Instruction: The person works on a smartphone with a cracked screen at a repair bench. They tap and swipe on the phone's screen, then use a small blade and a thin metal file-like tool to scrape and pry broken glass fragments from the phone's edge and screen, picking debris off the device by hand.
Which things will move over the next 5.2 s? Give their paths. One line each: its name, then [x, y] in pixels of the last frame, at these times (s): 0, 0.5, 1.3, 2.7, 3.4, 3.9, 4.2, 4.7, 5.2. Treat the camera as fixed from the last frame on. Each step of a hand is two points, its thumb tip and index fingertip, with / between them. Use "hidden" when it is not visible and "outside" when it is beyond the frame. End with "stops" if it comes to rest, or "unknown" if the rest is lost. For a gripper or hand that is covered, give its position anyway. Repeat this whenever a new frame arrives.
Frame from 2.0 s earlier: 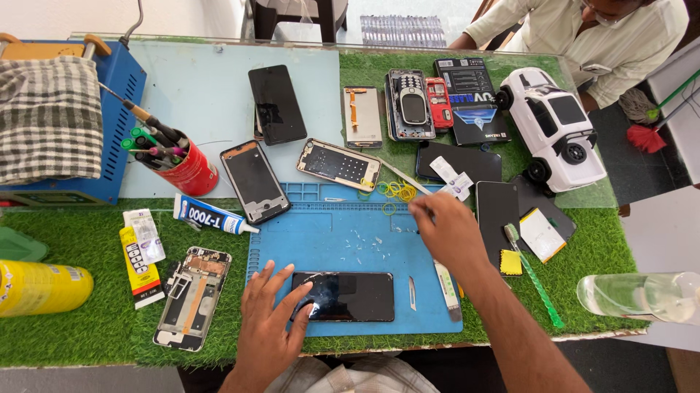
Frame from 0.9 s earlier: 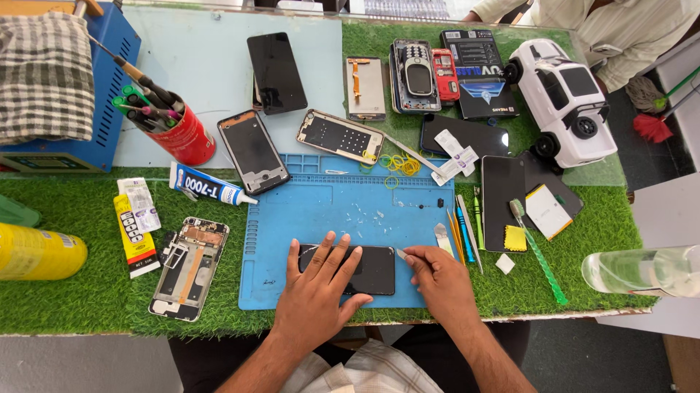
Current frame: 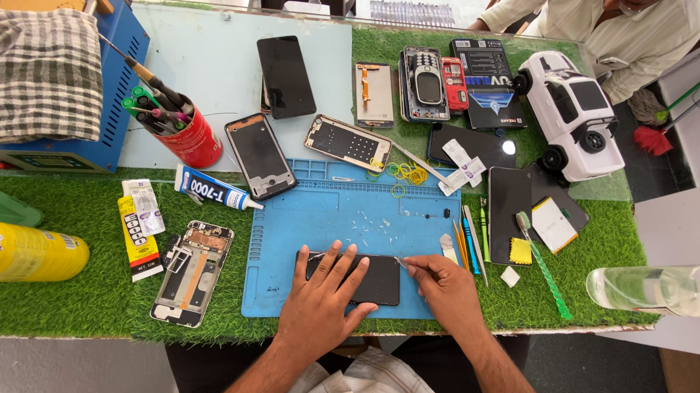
left hand: [375, 309]/[363, 263] [375, 309]/[364, 264] [378, 310]/[366, 264] [382, 295]/[374, 259] [380, 276]/[378, 256] [382, 276]/[381, 256] [384, 275]/[381, 256] [390, 264]/[381, 263] [384, 263]/[380, 258]
right hand: [411, 269]/[407, 262] [409, 264]/[402, 263] [412, 265]/[407, 259] [404, 268]/[399, 266] [396, 260]/[392, 263] [397, 255]/[396, 258] [402, 256]/[405, 260] [410, 266]/[409, 267] [405, 270]/[399, 264]

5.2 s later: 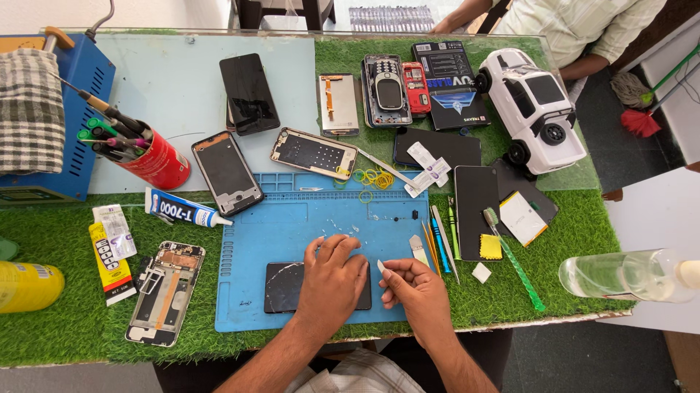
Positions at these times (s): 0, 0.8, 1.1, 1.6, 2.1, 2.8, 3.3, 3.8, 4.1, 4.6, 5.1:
black smartphone with cracked screen: [317, 287] [321, 286] [321, 286] [321, 286] [324, 289] [327, 292] [325, 296] [340, 326] [341, 335] [340, 333] [336, 339]
small metal scalpel blade: [382, 267] [381, 268] [383, 266] [380, 267] [382, 267] [384, 271] [389, 274] [430, 320] [438, 334] [432, 321] [412, 322]
left hand: [365, 268]/[360, 263] [329, 255]/[329, 251] [303, 234]/[302, 231] [300, 240]/[319, 226] [336, 324]/[313, 272] [341, 326]/[319, 275] [336, 332]/[324, 268] [339, 352]/[321, 282] [310, 329]/[327, 290] [312, 325]/[326, 284] [305, 332]/[327, 299]
right hand: [387, 273]/[383, 267] [387, 275]/[382, 266] [390, 273]/[385, 265] [383, 280]/[380, 264] [393, 270]/[389, 267] [394, 270]/[391, 269] [401, 273]/[393, 273] [448, 315]/[435, 314] [452, 329]/[445, 330] [452, 325]/[433, 311] [427, 329]/[419, 314]

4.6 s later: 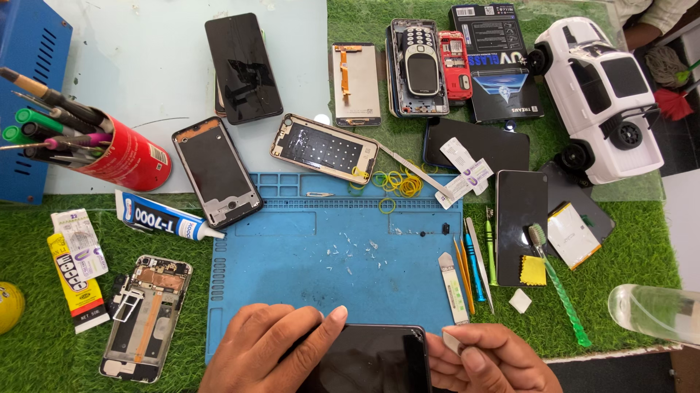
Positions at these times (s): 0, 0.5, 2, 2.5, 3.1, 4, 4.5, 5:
black smartphone with cracked screen: [350, 360] [346, 368] [345, 370] [344, 368] [343, 366] [340, 367] [339, 357] [332, 314]
small metal scalpel blade: [452, 343] [431, 346] [427, 347] [423, 342] [419, 342] [416, 334] [409, 322] [405, 293]
left hand: [320, 359]/[336, 312] [311, 366]/[338, 328] [311, 363]/[338, 331] [318, 367]/[339, 327] outside/[341, 327] outside/[336, 321] outside/[335, 309] [340, 348]/[338, 279]
right hand: [474, 349]/[453, 331] [447, 356]/[438, 337] [438, 354]/[431, 338] [440, 351]/[429, 334] [437, 352]/[423, 337] [430, 347]/[428, 333] [423, 338]/[422, 323] [416, 300]/[409, 294]

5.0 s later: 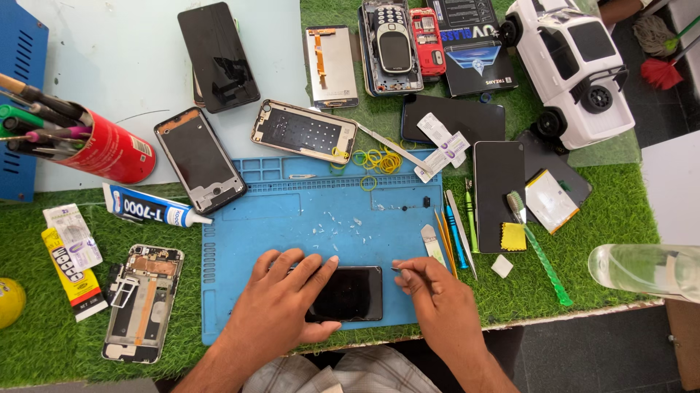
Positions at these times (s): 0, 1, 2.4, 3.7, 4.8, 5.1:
small metal scalpel blade: [397, 270] [389, 258] stops
left hand: [336, 326]/[330, 260] [352, 316]/[334, 259] stops
right hand: [407, 276]/[401, 271] [395, 261]/[394, 257] [398, 262]/[396, 258] [394, 256]/[390, 253] [396, 262]/[398, 261] [397, 261]/[404, 264]

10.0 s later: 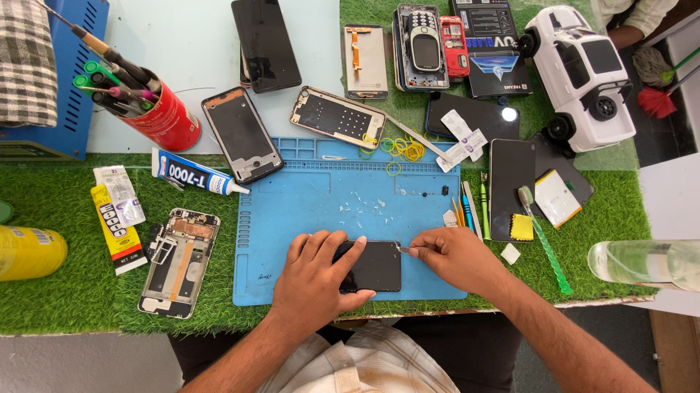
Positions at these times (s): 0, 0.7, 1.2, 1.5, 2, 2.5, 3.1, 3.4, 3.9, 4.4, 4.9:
small metal scalpel blade: [405, 250] [408, 248] [402, 245] [397, 245] [395, 248] [394, 249] [398, 244] [396, 244] [399, 238] [398, 243] [391, 237]
right hand: [417, 253]/[416, 255] [414, 245]/[410, 245] [414, 242]/[411, 244] [412, 241]/[409, 246] [411, 248]/[405, 252] [400, 254]/[401, 261] [404, 250]/[407, 249] [403, 248]/[406, 247] [408, 240]/[408, 247] [406, 246]/[408, 248] [400, 240]/[402, 244]

